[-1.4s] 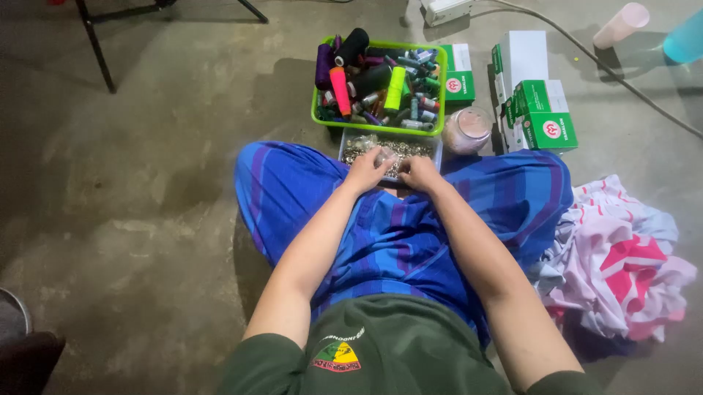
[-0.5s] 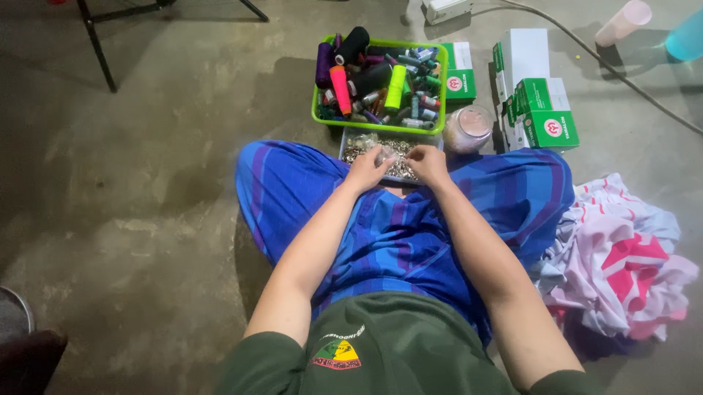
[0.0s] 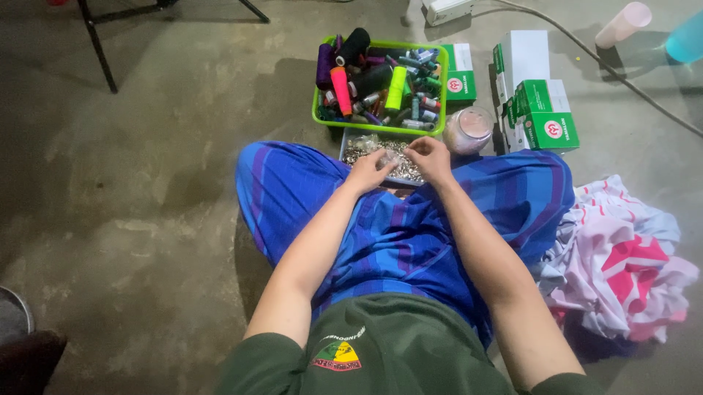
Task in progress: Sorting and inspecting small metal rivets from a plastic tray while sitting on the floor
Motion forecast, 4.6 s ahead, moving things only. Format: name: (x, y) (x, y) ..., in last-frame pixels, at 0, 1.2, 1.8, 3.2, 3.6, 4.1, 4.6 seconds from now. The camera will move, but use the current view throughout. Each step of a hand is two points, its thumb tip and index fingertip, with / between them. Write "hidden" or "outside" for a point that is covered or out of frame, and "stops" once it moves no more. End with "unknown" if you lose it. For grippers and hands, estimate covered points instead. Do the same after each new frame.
right hand: (404, 152)/(408, 145) (402, 174)/(403, 172) (400, 173)/(400, 174) (401, 172)/(400, 168) (405, 161)/(402, 157) (404, 158)/(401, 152) (398, 162)/(397, 154)

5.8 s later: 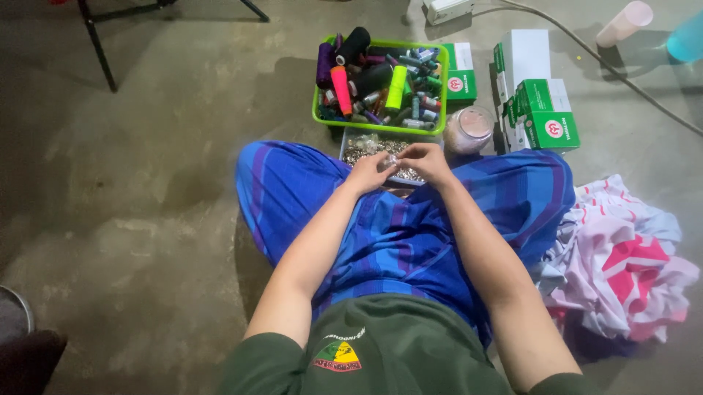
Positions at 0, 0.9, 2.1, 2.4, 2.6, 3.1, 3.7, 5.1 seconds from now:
left hand: (395, 168)/(391, 161) (397, 170)/(391, 162) (396, 170)/(390, 163) (397, 168)/(390, 161) (398, 168)/(391, 162) (397, 167)/(391, 161) (395, 161)/(390, 156) (395, 153)/(389, 151)
right hand: (396, 165)/(397, 155) (398, 166)/(397, 155) (396, 162)/(398, 154) (396, 156)/(398, 150) (401, 152)/(404, 146) (400, 152)/(406, 145) (412, 155)/(412, 150) (401, 168)/(402, 165)

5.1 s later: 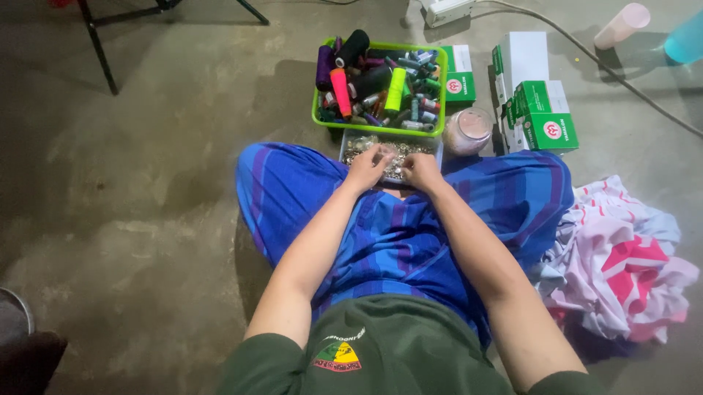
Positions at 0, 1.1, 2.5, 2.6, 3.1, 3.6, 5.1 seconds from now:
small clear plastic bag: (383, 155) (384, 156) (386, 157) (386, 156) (387, 156) (388, 158) (407, 147)
left hand: (396, 155)/(389, 153) (397, 157)/(389, 156) (398, 158)/(388, 159) (397, 158)/(388, 158) (396, 160)/(387, 157) (395, 161)/(386, 158) (380, 169)/(377, 161)
right hand: (401, 170)/(403, 167) (407, 163)/(402, 159) (406, 163)/(403, 157) (405, 161)/(403, 154) (405, 156)/(405, 150) (405, 163)/(400, 156) (402, 154)/(411, 149)

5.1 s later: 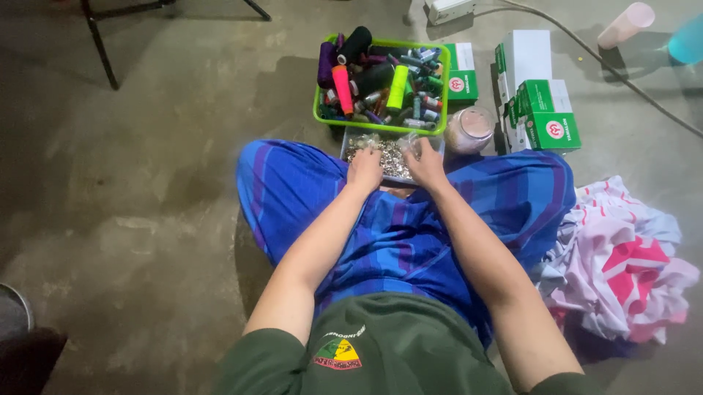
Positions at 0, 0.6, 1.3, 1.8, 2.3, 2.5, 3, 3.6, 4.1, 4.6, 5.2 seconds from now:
small clear plastic bag: (409, 145) (407, 147) (413, 149) (409, 149) (419, 148) (418, 147) (413, 150) (392, 161) (391, 159) (391, 157) (401, 150)
left hand: (381, 167)/(378, 158) (378, 166)/(379, 158) (378, 157)/(380, 153) (379, 162)/(380, 159) (381, 160)/(382, 156) (379, 162)/(380, 159) (385, 159)/(386, 155) (393, 156)/(392, 152) (387, 151)/(385, 149) (386, 149)/(387, 155) (376, 147)/(374, 146)
right hand: (404, 152)/(412, 147) (403, 156)/(412, 152) (410, 157)/(417, 155) (401, 159)/(409, 158) (411, 156)/(417, 156) (410, 154)/(417, 156) (408, 159)/(414, 157) (393, 170)/(393, 163) (390, 169)/(398, 167) (389, 166)/(394, 164) (394, 160)/(404, 161)

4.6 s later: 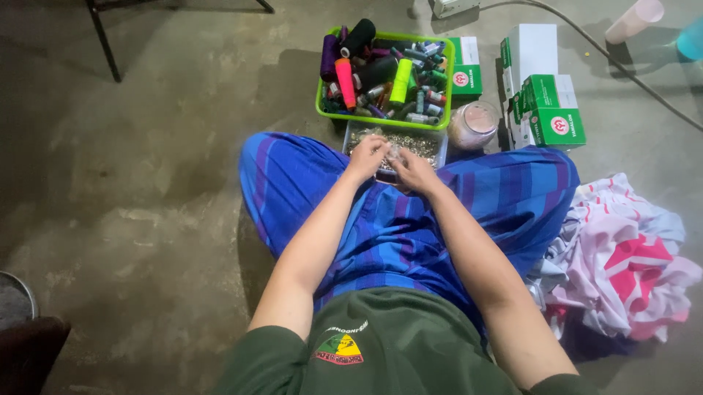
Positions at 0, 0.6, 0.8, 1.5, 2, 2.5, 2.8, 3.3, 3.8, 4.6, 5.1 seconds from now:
small clear plastic bag: (393, 153) (402, 146) (413, 139) stops
left hand: (388, 145)/(388, 151) (378, 142)/(376, 141) (380, 158)/(378, 154) (383, 153)/(383, 151) (384, 152)/(383, 150) (381, 154)/(382, 149) (372, 156)/(372, 153) (370, 158)/(374, 160) (371, 159)/(377, 157) (384, 167)/(385, 163) (380, 159)/(381, 155)
right hand: (391, 162)/(396, 160) (396, 155)/(406, 156) (402, 141)/(409, 143) (401, 146)/(413, 150) stops

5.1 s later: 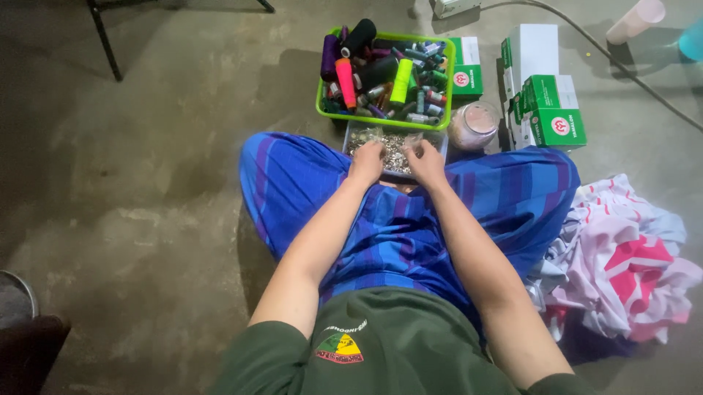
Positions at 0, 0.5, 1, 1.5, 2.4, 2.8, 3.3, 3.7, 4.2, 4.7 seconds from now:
small clear plastic bag: (412, 143) (409, 145) (393, 156) (394, 154) (411, 145) (426, 147) (423, 168) (415, 173) (388, 217) (451, 202)
left hand: (381, 159)/(382, 155) (381, 147)/(380, 140) (391, 145)/(387, 134) (391, 145)/(392, 139) (390, 156)/(391, 150) (386, 166)/(390, 163) (388, 165)/(386, 164) (407, 167)/(401, 172) (407, 181)/(406, 178) (431, 186)/(428, 184)
right hand: (404, 148)/(412, 150) (400, 152)/(410, 152) (393, 166)/(396, 159) (395, 164)/(397, 155) (401, 152)/(410, 145) (410, 153)/(419, 144) (414, 173)/(419, 163) (402, 178)/(408, 166) (372, 226)/(381, 210) (438, 203)/(449, 197)

